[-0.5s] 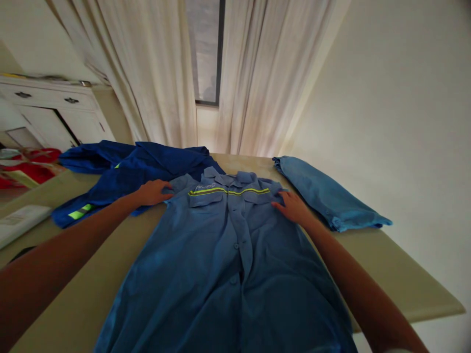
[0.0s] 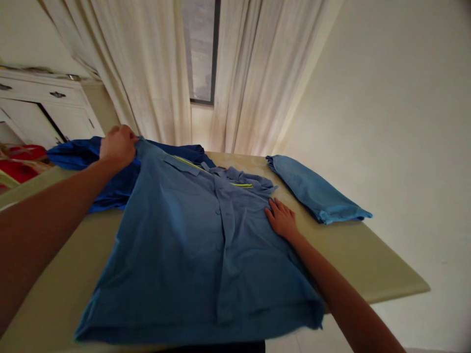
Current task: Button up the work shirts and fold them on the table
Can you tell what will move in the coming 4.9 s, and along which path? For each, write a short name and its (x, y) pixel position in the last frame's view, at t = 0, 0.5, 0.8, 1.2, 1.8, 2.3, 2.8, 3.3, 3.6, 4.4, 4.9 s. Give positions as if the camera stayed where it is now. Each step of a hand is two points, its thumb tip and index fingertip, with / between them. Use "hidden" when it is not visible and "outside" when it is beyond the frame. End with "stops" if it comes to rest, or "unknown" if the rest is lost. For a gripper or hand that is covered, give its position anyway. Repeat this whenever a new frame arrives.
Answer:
left hand: (146, 141)/(140, 147) (192, 221)/(198, 206) (196, 249)/(206, 223) (200, 307)/(200, 298) (207, 302)/(205, 304) (210, 243)/(207, 248) (205, 196)/(213, 197) (212, 202)/(214, 200) (214, 201)/(214, 200) stops
right hand: (266, 209)/(268, 201) (261, 198)/(265, 191) (244, 224)/(242, 209) (242, 279)/(237, 273) (248, 264)/(250, 273) (233, 286)/(248, 293) (212, 204)/(219, 198) (223, 197)/(219, 196) stops

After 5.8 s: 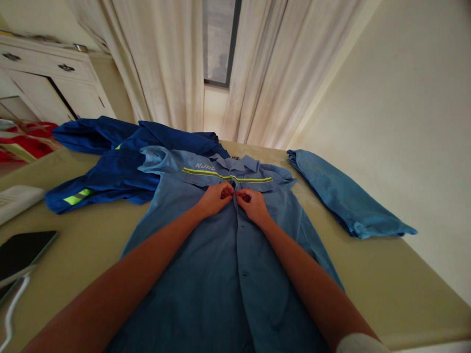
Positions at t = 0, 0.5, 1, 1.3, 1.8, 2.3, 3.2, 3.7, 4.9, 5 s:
left hand: (230, 197)/(233, 194) (231, 197)/(234, 196) (236, 195)/(233, 192) (232, 197)/(231, 190) (234, 199)/(237, 195) (234, 199)/(234, 196) (240, 229)/(239, 226) (239, 228)/(236, 231) stops
right hand: (237, 197)/(234, 196) (237, 199)/(234, 197) (236, 199)/(235, 198) (236, 200)/(236, 198) (235, 195)/(237, 196) (240, 190)/(239, 193) (247, 215)/(246, 209) (240, 236)/(240, 221) (245, 229)/(243, 229) (245, 229)/(243, 229)

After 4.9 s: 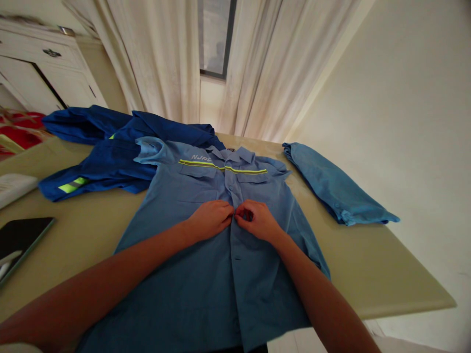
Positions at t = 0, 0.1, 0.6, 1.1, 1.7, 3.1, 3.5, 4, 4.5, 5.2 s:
left hand: (230, 217)/(229, 219) (231, 217)/(230, 219) (234, 216)/(229, 219) (231, 218)/(227, 219) (233, 215)/(227, 217) (228, 209)/(232, 204) (233, 216)/(230, 217) (229, 252)/(232, 247) (233, 244)/(236, 243) (236, 243)/(240, 242)
right hand: (239, 217)/(237, 217) (239, 217)/(237, 217) (239, 221)/(238, 219) (238, 219)/(236, 218) (238, 216)/(237, 215) (242, 212)/(241, 213) (242, 256)/(243, 248) (249, 247)/(247, 249) (249, 249)/(247, 250) (247, 246)/(242, 251)

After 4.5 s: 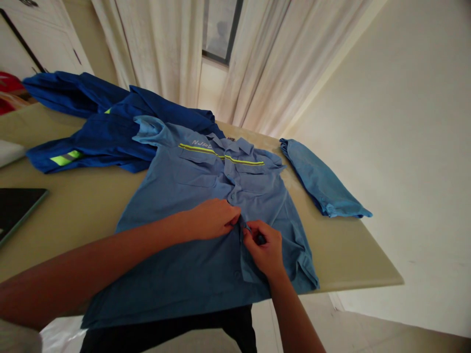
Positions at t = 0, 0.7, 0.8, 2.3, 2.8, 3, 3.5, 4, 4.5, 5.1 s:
left hand: (230, 226)/(232, 225) (233, 225)/(237, 225) (234, 225)/(236, 224) (238, 220)/(236, 214) (243, 219)/(235, 212) (245, 223)/(237, 214) (246, 227)/(243, 220) (241, 229)/(242, 231) (243, 221)/(236, 220) (243, 269)/(246, 260)
right hand: (246, 230)/(243, 231) (243, 228)/(238, 232) (244, 226)/(239, 233) (245, 227)/(239, 226) (246, 227)/(242, 228) (247, 227)/(244, 228) (251, 228)/(244, 228) (244, 227)/(244, 229) (243, 269)/(238, 250) (271, 253)/(263, 240)

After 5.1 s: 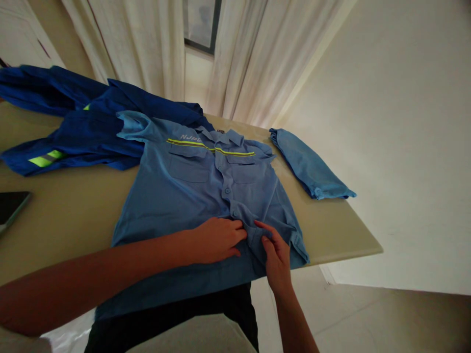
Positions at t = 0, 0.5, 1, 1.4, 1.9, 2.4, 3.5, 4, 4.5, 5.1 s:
left hand: (239, 252)/(241, 244) (247, 250)/(248, 247) (246, 252)/(244, 255) (239, 258)/(249, 257) (241, 253)/(247, 254) (240, 251)/(245, 253) (244, 247)/(236, 250) (246, 248)/(238, 251) (249, 249)/(240, 244) (249, 252)/(241, 246)
right hand: (263, 235)/(256, 224) (265, 235)/(263, 233) (256, 253)/(257, 254) (254, 252)/(255, 254) (253, 255)/(253, 257) (252, 253)/(251, 253) (247, 251)/(245, 249) (248, 250)/(247, 249) (248, 252)/(247, 250) (248, 254)/(247, 252)

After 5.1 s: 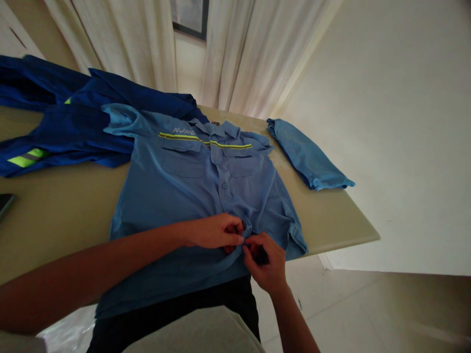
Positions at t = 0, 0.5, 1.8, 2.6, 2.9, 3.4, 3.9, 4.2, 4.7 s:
left hand: (247, 245)/(239, 240) (241, 248)/(238, 243) (238, 253)/(237, 249) (236, 247)/(232, 243) (239, 244)/(236, 242) (240, 238)/(235, 237) (242, 233)/(236, 235) (254, 241)/(237, 238) (246, 240)/(240, 241)
right hand: (246, 247)/(246, 246) (246, 250)/(246, 249) (246, 251)/(247, 247) (246, 252)/(244, 251) (247, 247)/(246, 248) (247, 238)/(247, 242) (245, 231)/(248, 235) (252, 232)/(254, 238) (250, 234)/(252, 240)

